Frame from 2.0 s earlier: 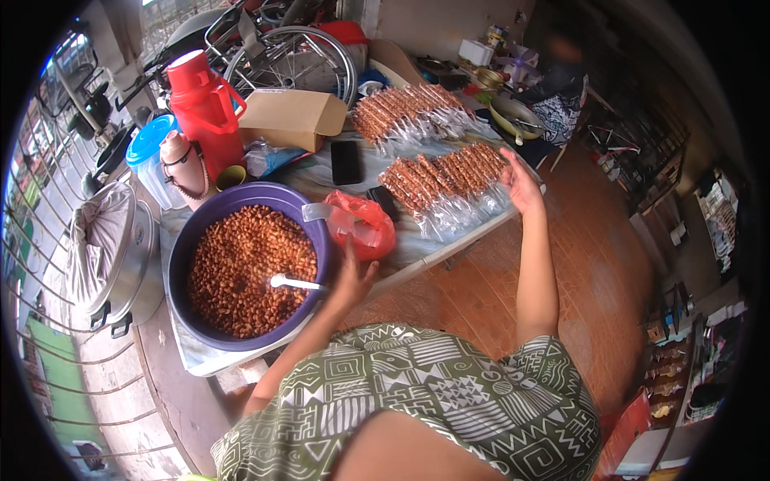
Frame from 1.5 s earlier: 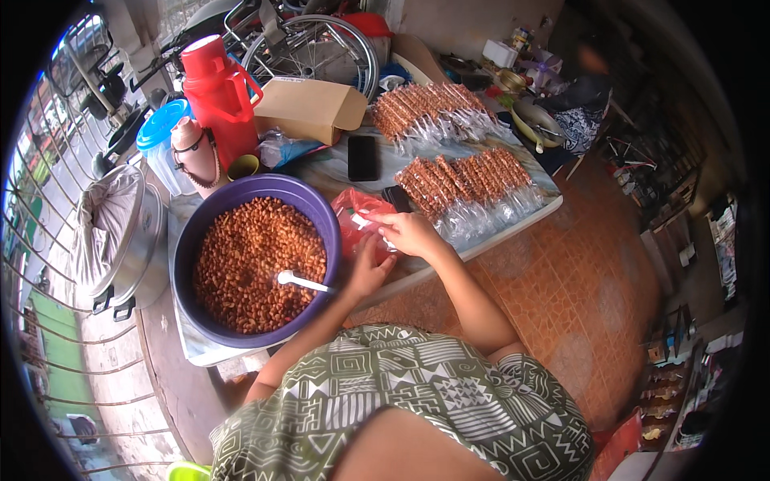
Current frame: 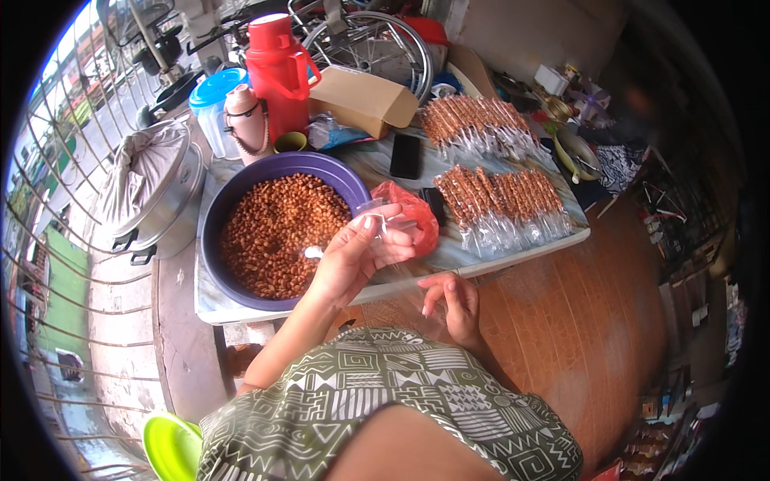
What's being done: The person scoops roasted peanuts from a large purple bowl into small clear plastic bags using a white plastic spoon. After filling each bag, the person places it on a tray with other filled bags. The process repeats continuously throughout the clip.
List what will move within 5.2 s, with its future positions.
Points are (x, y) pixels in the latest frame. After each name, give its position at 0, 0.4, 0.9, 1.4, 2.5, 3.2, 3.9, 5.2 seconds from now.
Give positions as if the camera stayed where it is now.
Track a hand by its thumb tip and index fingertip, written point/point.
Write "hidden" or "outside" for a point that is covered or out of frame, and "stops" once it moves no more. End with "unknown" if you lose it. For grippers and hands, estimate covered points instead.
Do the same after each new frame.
white plastic spoon: (315, 253) (315, 253) (315, 253) (315, 253) (332, 256) (311, 211) (293, 183) (282, 169)
narrow clear plastic bag: (383, 224) (344, 250) (281, 251) (255, 242) (207, 271) (216, 241) (237, 237) (213, 248)
left hand: (370, 221)/(398, 211) (320, 225)/(342, 202) (228, 254)/(228, 243) (197, 255)/(204, 259) (211, 275)/(210, 270) (221, 249)/(223, 241) (234, 231)/(251, 238) (209, 220)/(234, 207)
right hand: (450, 280)/(422, 284) (395, 290)/(392, 265) (372, 242)/(369, 239) (319, 217)/(323, 222) (327, 265)/(330, 250) (318, 209)/(312, 207) (299, 188)/(294, 179) (290, 171)/(285, 162)

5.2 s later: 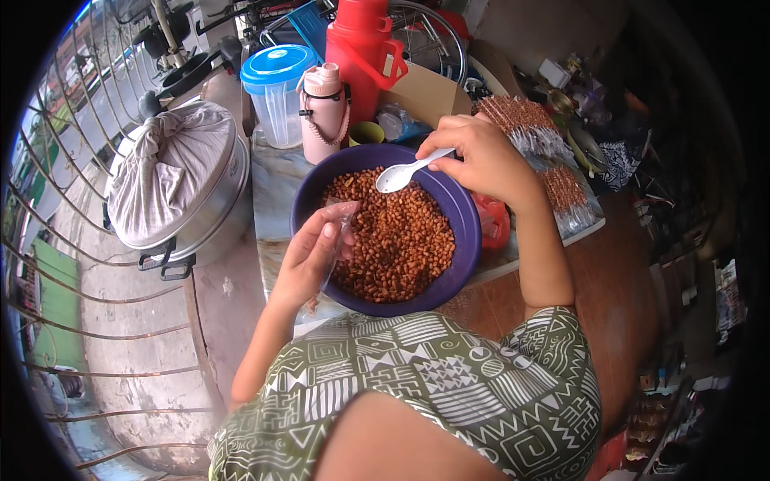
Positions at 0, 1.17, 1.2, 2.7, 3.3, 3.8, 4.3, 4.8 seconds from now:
white plastic spoon: (413, 167) (410, 194) (409, 193) (412, 210) (406, 188) (407, 190) (416, 200) (399, 242)
narrow clear plastic bag: (332, 256) (354, 252) (353, 251) (350, 251) (352, 250) (355, 249) (344, 256) (353, 245)
left hand: (335, 224)/(355, 207) (362, 241)/(374, 243) (362, 241)/(374, 242) (361, 237)/(371, 216) (365, 237)/(374, 220) (370, 232)/(379, 225) (348, 232)/(360, 207) (357, 231)/(362, 205)
right hand: (432, 171)/(426, 161) (428, 194)/(416, 184) (427, 194)/(416, 183) (423, 212)/(415, 205) (424, 188)/(414, 178) (425, 190)/(415, 182) (434, 202)/(427, 194) (407, 244)/(401, 235)

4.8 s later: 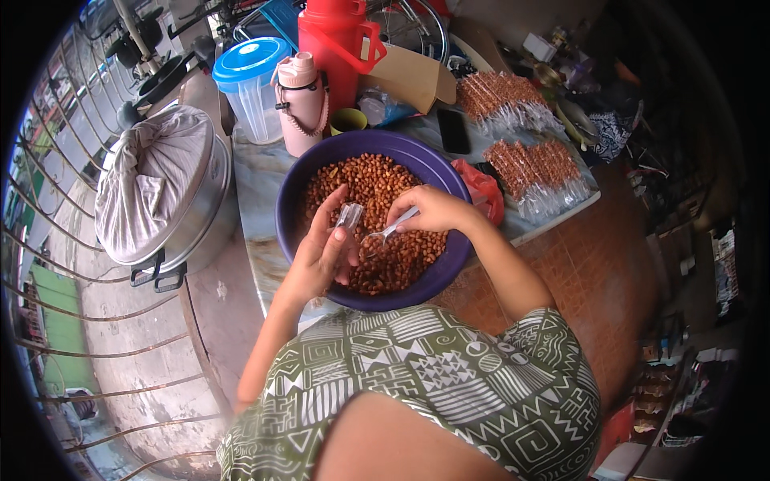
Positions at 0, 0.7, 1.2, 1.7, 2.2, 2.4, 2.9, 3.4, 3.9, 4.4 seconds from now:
white plastic spoon: (390, 230) (402, 174) (394, 176) (387, 178) (388, 233) (378, 241) (405, 192) (389, 183) (393, 185) (401, 185)
narrow clear plastic bag: (340, 240) (344, 243) (346, 242) (343, 244) (297, 264) (334, 250) (340, 249) (343, 253) stops
left hand: (343, 226)/(346, 197) (348, 224)/(354, 207) (351, 223)/(359, 212) (349, 228)/(358, 214) (294, 265)/(297, 218) (341, 239)/(344, 212) (349, 241)/(360, 226) (352, 244)/(364, 229) (345, 235)/(367, 233) (343, 230)/(365, 235)
right hand: (398, 232)/(391, 223) (420, 175)/(409, 164) (411, 175)/(400, 167) (410, 173)/(402, 163) (401, 230)/(393, 226) (388, 245)/(378, 238) (418, 194)/(408, 184) (407, 186)/(395, 174) (410, 185)/(398, 175) (417, 186)/(404, 176)

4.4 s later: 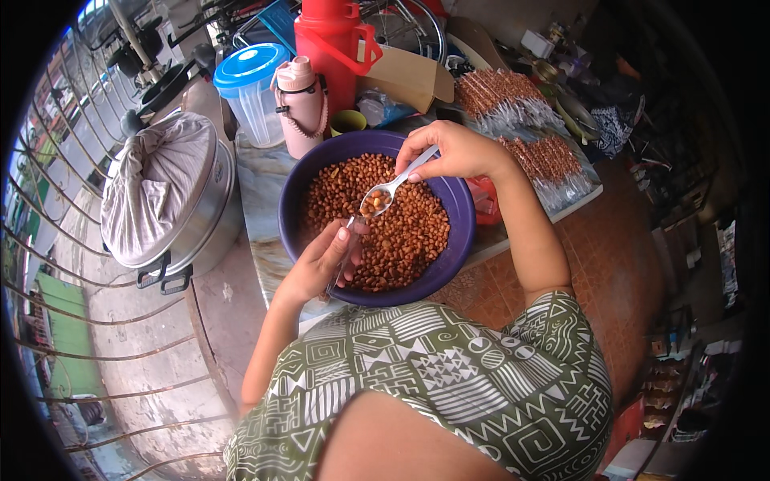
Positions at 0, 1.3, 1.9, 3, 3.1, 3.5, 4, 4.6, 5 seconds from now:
white plastic spoon: (398, 180) (433, 256) (448, 254) (448, 254) (448, 254) (437, 249) (430, 230) (375, 216) (403, 153)
narrow clear plastic bag: (343, 255) (330, 259) (343, 249) (341, 257) (341, 259) (320, 259) (311, 254) (311, 252) (323, 245)
left hand: (343, 227)/(365, 231) (355, 247)/(352, 239) (365, 272)/(372, 236) (327, 294)/(343, 277) (324, 295)/(341, 280) (306, 295)/(313, 265) (298, 290)/(305, 257) (297, 288)/(306, 255) (306, 281)/(317, 248)
right hand: (414, 182)/(401, 173) (438, 243)/(435, 231) (368, 206)/(377, 199) (389, 224)/(386, 208) (392, 226)/(385, 203) (450, 240)/(452, 230) (441, 221)/(443, 222) (384, 220)/(377, 214) (417, 157)/(407, 151)

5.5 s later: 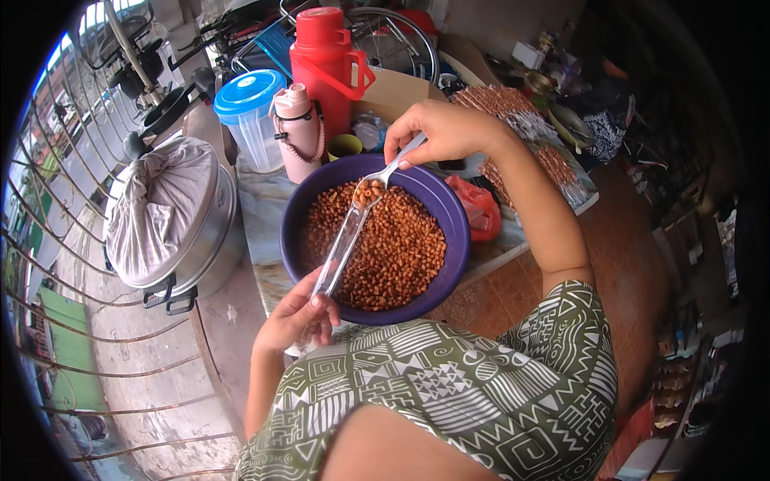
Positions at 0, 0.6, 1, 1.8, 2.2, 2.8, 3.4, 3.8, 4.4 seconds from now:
white plastic spoon: (387, 172) (388, 168) (388, 164) (397, 194) (388, 231) (400, 147) (395, 150) (394, 148) (393, 143)
narrow clear plastic bag: (336, 262) (339, 258) (340, 257) (288, 259) (293, 253) (334, 242) (344, 240) (348, 239) (351, 240)
left hand: (319, 296)/(329, 263) (326, 290)/(335, 256) (328, 289)/(337, 252) (299, 296)/(296, 250) (303, 292)/(301, 252) (329, 284)/(329, 252) (337, 280)/(336, 246) (339, 279)/(341, 245) (343, 277)/(345, 241)
right hand: (405, 168)/(394, 161) (407, 163)/(394, 157) (406, 161)/(394, 153) (412, 190)/(404, 185) (397, 231)/(390, 226) (415, 147)/(407, 141) (412, 146)/(402, 141) (413, 143)/(400, 137) (411, 135)/(400, 129)

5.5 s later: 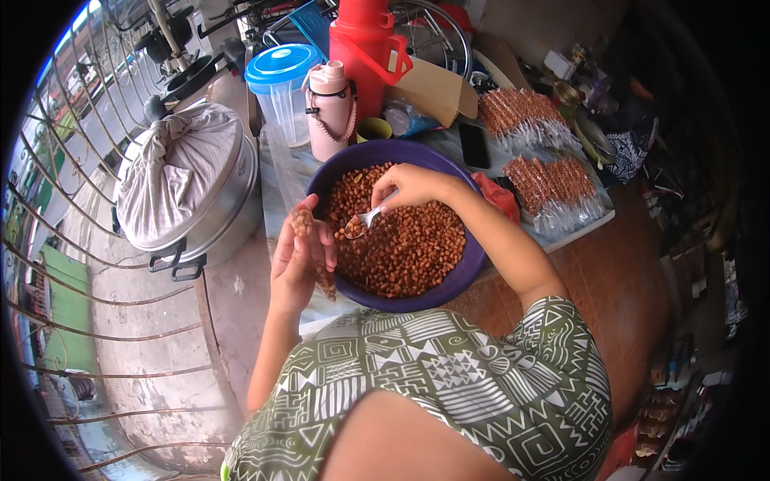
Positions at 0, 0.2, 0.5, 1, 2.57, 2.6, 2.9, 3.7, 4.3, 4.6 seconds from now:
white plastic spoon: (372, 214) (395, 182) (430, 129) (434, 135) (446, 99) (450, 95) (446, 190) (457, 245) stops
narrow clear plastic bag: (301, 220) (321, 217) (353, 213) (364, 217) (369, 189) (367, 186) (318, 192) (397, 174) (467, 125) (568, 143)
left hand: (301, 240)/(310, 197) (338, 246)/(330, 205) (356, 255)/(348, 217) (361, 257)/(352, 219) (376, 228)/(362, 187) (376, 227)/(361, 186) (348, 209)/(327, 162) (393, 235)/(350, 161) (368, 245)/(355, 203) (389, 257)/(370, 221)
right hand: (384, 212)/(377, 208) (410, 182)/(401, 175) (446, 131)/(437, 125) (452, 135)/(442, 129) (471, 98)/(463, 85) (477, 95)/(469, 81) (470, 184)/(465, 184) (405, 117)/(401, 113) (511, 82)/(497, 88) (609, 139)/(601, 140)

